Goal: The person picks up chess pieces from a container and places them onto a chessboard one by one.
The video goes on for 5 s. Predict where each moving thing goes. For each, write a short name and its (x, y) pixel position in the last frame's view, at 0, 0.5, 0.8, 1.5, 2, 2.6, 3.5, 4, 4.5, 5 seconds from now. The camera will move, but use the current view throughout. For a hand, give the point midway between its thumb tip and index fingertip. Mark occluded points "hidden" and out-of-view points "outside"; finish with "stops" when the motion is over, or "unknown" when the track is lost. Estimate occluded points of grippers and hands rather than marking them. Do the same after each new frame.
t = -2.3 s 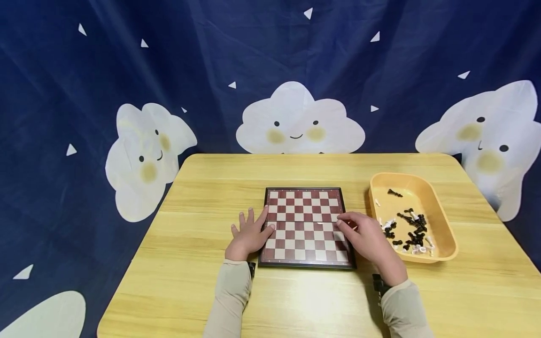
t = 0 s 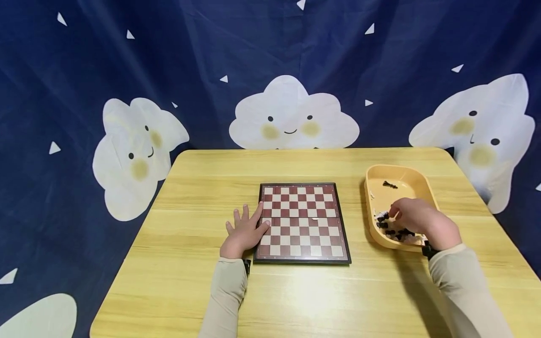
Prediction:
black chess piece: hidden hidden hidden hidden hidden (396, 205) (360, 177) (327, 185) (306, 187) (297, 184)

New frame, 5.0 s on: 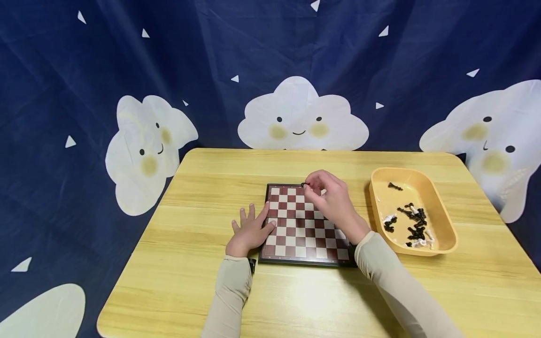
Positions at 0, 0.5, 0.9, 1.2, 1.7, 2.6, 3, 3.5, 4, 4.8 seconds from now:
black chess piece: (304, 185) (295, 186) (287, 187) (286, 187) (283, 189) (280, 190) stops
right hand: (307, 185) (293, 187) (285, 186) (284, 187) (282, 188) (278, 188) stops

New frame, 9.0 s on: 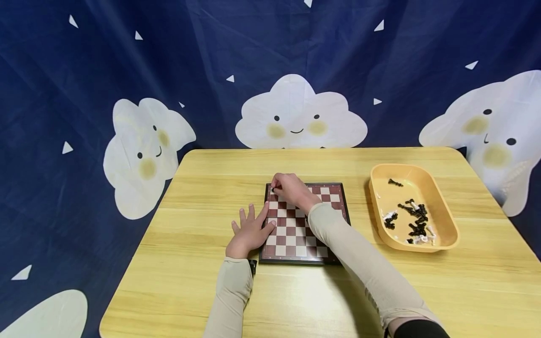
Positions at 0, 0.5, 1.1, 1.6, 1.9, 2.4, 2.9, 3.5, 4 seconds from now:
right hand: (272, 189) (272, 189) (272, 190) (273, 188) (275, 191) (297, 186) (380, 169) (413, 199) (432, 204)

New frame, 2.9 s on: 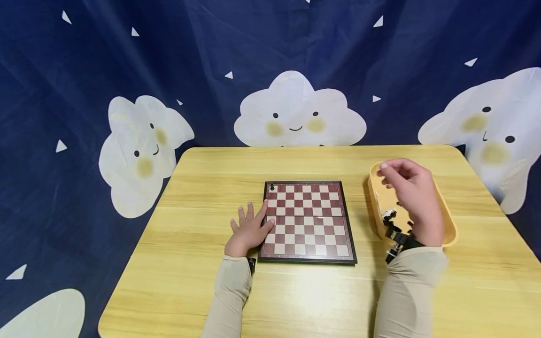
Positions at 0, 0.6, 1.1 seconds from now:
right hand: (379, 167) (412, 197) (431, 202)

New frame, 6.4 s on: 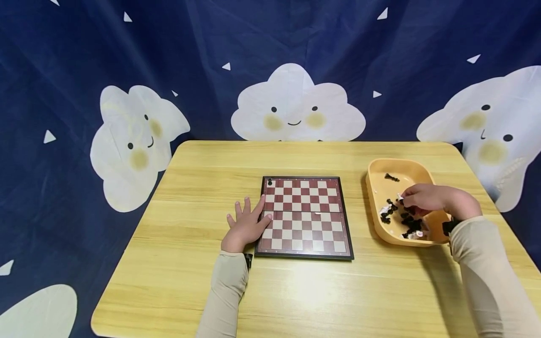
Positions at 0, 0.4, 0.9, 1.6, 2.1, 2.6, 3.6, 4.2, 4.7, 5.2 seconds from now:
black chess piece: hidden hidden hidden hidden (393, 230) (392, 204) (322, 180) (288, 178) (280, 182) (279, 182)
right hand: (405, 204) (406, 203) (399, 208) (404, 231) (405, 239) (390, 208) (321, 178) (286, 175) (279, 181) (278, 181)

